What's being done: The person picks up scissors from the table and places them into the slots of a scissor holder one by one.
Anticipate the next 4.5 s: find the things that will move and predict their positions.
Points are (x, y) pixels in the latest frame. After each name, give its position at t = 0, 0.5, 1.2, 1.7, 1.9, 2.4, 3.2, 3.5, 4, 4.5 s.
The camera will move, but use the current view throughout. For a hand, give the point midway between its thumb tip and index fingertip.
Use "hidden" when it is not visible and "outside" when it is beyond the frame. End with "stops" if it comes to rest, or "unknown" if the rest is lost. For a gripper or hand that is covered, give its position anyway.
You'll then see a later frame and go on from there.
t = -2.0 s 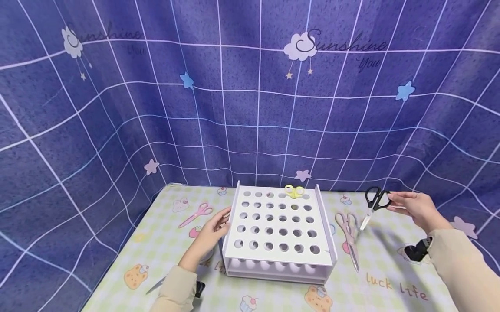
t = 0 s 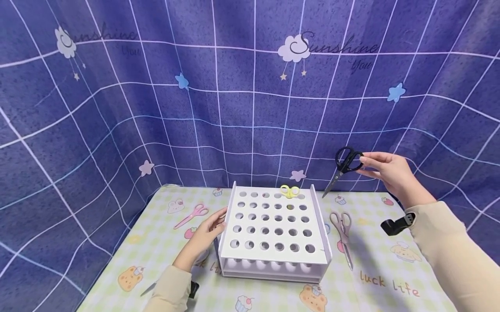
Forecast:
black-handled scissors: (340, 172) (325, 175) (307, 171) (294, 171) (288, 173) (278, 174) (268, 177) (265, 179) (262, 182) (260, 185)
right hand: (356, 158) (337, 159) (319, 158) (306, 158) (300, 160) (287, 162) (278, 165) (274, 166) (271, 169) (267, 173)

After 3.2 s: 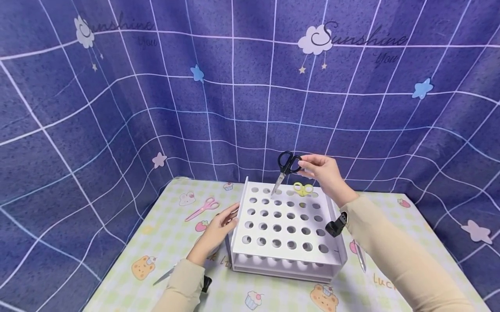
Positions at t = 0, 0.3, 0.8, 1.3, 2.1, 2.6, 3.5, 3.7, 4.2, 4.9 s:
black-handled scissors: (283, 174) (279, 176) (276, 179) (273, 182) (270, 188) (269, 193) (267, 199) stops
right hand: (293, 162) (289, 163) (285, 166) (281, 170) (277, 176) (274, 180) (270, 187) stops

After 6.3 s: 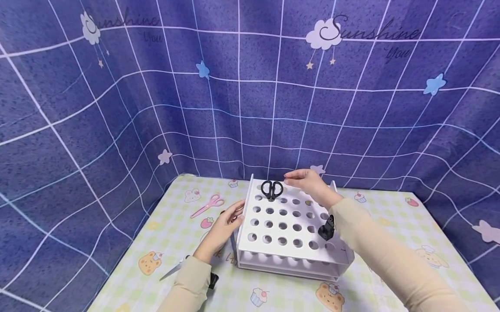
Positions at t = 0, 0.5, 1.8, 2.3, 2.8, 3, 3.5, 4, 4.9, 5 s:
right hand: (279, 179) (291, 175) (347, 178) (356, 191) (359, 198) (358, 201) (359, 205) (364, 212) (364, 217) (364, 217)

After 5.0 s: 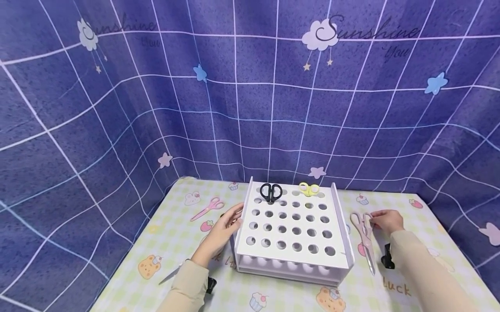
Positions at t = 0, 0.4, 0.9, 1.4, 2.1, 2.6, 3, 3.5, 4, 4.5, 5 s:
large pale pink scissors: (366, 239) (366, 240) (367, 241) (370, 240) (373, 231) (373, 225) (373, 217) (371, 211) (367, 202) (364, 196) (363, 188)
right hand: (366, 219) (368, 221) (373, 223) (377, 219) (379, 206) (381, 200) (387, 194) (384, 187) (383, 178) (381, 173) (385, 165)

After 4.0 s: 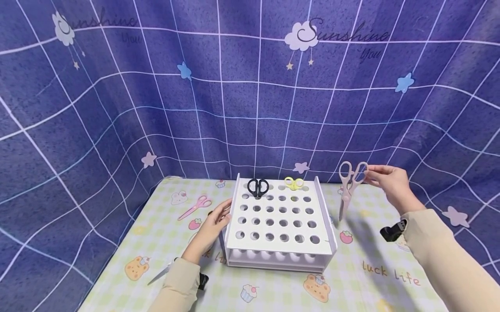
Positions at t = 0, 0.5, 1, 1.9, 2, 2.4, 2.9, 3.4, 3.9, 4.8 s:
large pale pink scissors: (347, 192) (344, 187) (343, 179) (339, 170) (337, 170) (330, 172) (323, 176) (320, 180) (318, 185) (316, 192)
right hand: (361, 171) (359, 166) (362, 158) (365, 150) (363, 151) (354, 153) (347, 156) (342, 160) (340, 165) (335, 175)

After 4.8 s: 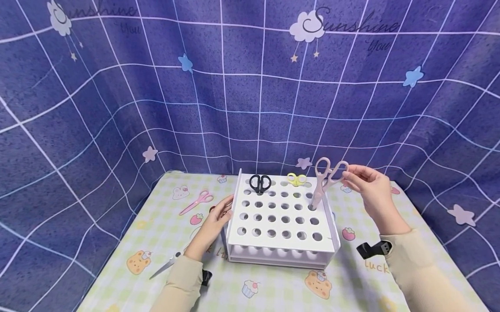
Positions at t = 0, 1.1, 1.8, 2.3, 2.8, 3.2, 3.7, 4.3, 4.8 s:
large pale pink scissors: (320, 190) (316, 196) (314, 200) stops
right hand: (340, 172) (333, 178) (329, 182) (329, 184) (329, 184) (329, 184) (326, 185) (328, 185) (329, 189)

